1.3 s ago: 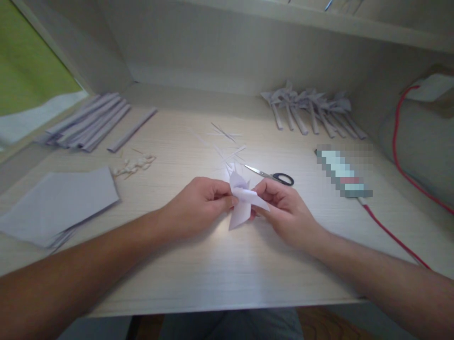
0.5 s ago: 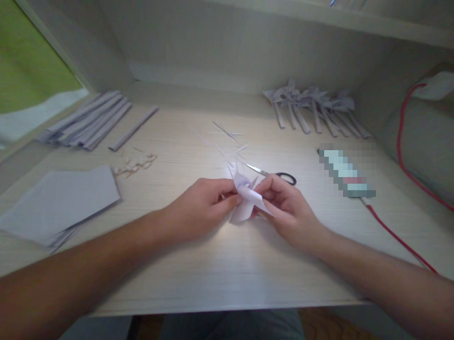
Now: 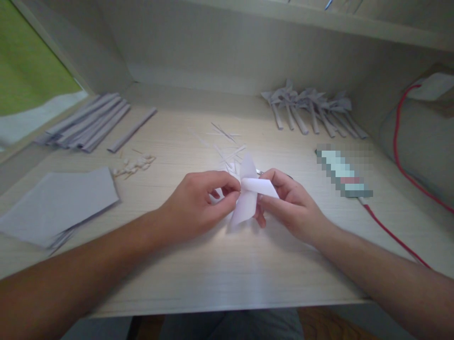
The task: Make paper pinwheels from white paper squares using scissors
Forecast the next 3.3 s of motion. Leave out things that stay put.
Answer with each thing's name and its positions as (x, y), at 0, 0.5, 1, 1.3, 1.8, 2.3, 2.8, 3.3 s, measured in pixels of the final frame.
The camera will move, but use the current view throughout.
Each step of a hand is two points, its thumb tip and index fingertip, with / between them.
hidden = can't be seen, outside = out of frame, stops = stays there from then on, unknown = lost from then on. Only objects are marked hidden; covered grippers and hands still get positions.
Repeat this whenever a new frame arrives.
white paper pinwheel head: (249, 189) (246, 195) (248, 195) (247, 188) (247, 179) (244, 177) (249, 184) (249, 190)
left hand: (238, 196)/(243, 199) (241, 204)/(246, 206) (243, 199)/(245, 207) (250, 192)/(253, 197) (254, 194)/(245, 191) (258, 192)/(250, 197) (246, 196)/(255, 197) (248, 197)/(254, 201)
right hand: (254, 198)/(263, 193) (252, 197)/(260, 194) (256, 197)/(253, 199) (261, 194)/(259, 200) (268, 188)/(266, 190) (256, 201)/(256, 208) (263, 194)/(262, 194) (262, 194)/(260, 199)

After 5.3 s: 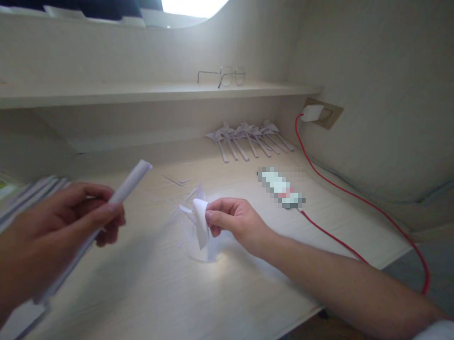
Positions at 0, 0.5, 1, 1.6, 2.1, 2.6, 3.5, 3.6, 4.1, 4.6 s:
white paper pinwheel head: (196, 217) (196, 219) (198, 216) (197, 217) (195, 220) (190, 258) (192, 261) (192, 261) (92, 189) (154, 168)
rolled white paper stick: hidden (152, 265) (147, 284) (150, 277) (163, 262) (168, 270) (177, 271) (177, 271) (161, 234) (200, 199)
right hand: (203, 217)/(205, 221) (200, 220)/(205, 226) (202, 217)/(205, 223) (200, 219)/(204, 225) (198, 225)/(203, 231) (199, 259)/(192, 262) (196, 266)/(187, 271) (196, 267)/(187, 270) (169, 274)/(185, 272) (212, 214)/(228, 226)

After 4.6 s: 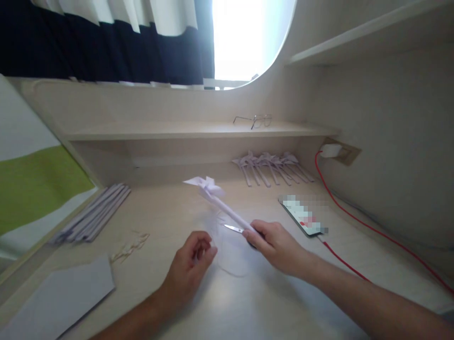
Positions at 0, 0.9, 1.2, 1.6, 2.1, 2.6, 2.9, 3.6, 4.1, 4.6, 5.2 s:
white paper square: hidden hidden hidden hidden hidden hidden hidden (78, 295) (168, 280) (189, 305) (184, 296)
white paper square: hidden hidden hidden hidden hidden hidden hidden (75, 293) (159, 286) (184, 309) (178, 299)
thin curved paper scrap: (231, 273) (231, 273) (231, 273) (231, 273) (231, 273) (224, 270) (226, 269) (210, 236) (217, 239) stops
left hand: (216, 242)/(212, 242) (222, 260)/(220, 258) (220, 257)/(219, 254) (201, 243)/(205, 228) (101, 289)/(90, 283) (92, 307)/(91, 301) (91, 308)/(90, 300) (82, 301)/(85, 302) (157, 319)/(169, 311) (195, 302)/(196, 315) (194, 304)/(194, 312)

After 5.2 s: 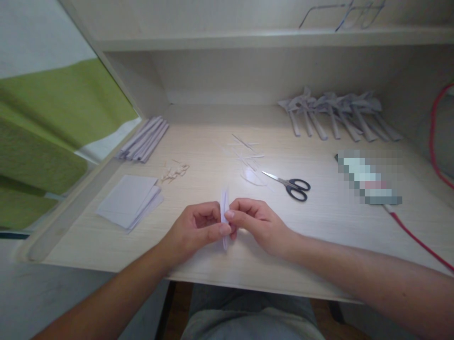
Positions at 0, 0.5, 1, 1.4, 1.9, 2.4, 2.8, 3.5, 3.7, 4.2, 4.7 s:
white paper square: (226, 217) (246, 202) (251, 209) (267, 194) (261, 193) (264, 205) (259, 211) (259, 203) (260, 212) (262, 207) (258, 231)
white paper square: (223, 217) (202, 204) (181, 191) (163, 180) stops
right hand: (224, 214)/(230, 227) (264, 196)/(272, 209) (270, 209)/(275, 223) (284, 194)/(291, 209) (290, 188)/(284, 179) (296, 201)/(281, 194) (283, 218)/(275, 217) (277, 205)/(278, 207) (275, 214)/(276, 215) (280, 214)/(286, 221) (268, 235)/(266, 238)

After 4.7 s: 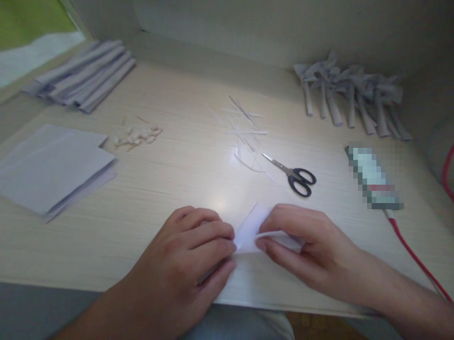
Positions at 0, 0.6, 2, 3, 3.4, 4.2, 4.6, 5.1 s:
left hand: (233, 255)/(241, 258) (226, 242)/(225, 249) (216, 252)/(233, 251) (222, 253)/(238, 253) (223, 257)/(239, 253) (223, 257)/(243, 254) (225, 258)/(246, 253) (234, 261)/(254, 256)
right hand: (264, 243)/(259, 247) (255, 230)/(251, 230) (256, 226)/(252, 228) (255, 227)/(253, 225) (256, 220)/(251, 220) (256, 219)/(252, 221) (256, 218)/(252, 212) (259, 262)/(249, 235)

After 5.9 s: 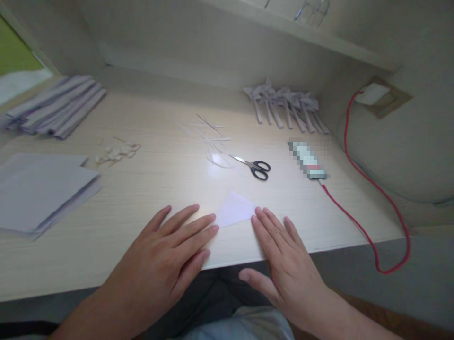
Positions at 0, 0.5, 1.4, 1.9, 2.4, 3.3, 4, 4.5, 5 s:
white paper square: (233, 211) (224, 208) (226, 151) (224, 176) (224, 172) (215, 177) (202, 165) hidden hidden
black-handled scissors: (252, 165) (252, 165) (252, 165) (252, 165) (252, 165) (252, 165) (252, 164) (257, 160) (257, 146)
left hand: (201, 252)/(220, 231) (189, 231)/(191, 221) (220, 166)/(209, 174) (209, 158)/(207, 180) (203, 151)/(202, 177) (221, 182)/(206, 201) (210, 166)/(195, 192) unknown
right hand: (245, 268)/(251, 220) (240, 216)/(239, 195) (235, 169)/(230, 151) (228, 172)/(230, 181) (232, 164)/(233, 176) (230, 165)/(234, 178) (264, 163)/(263, 164) (264, 163)/(266, 167) (254, 157)/(260, 150)

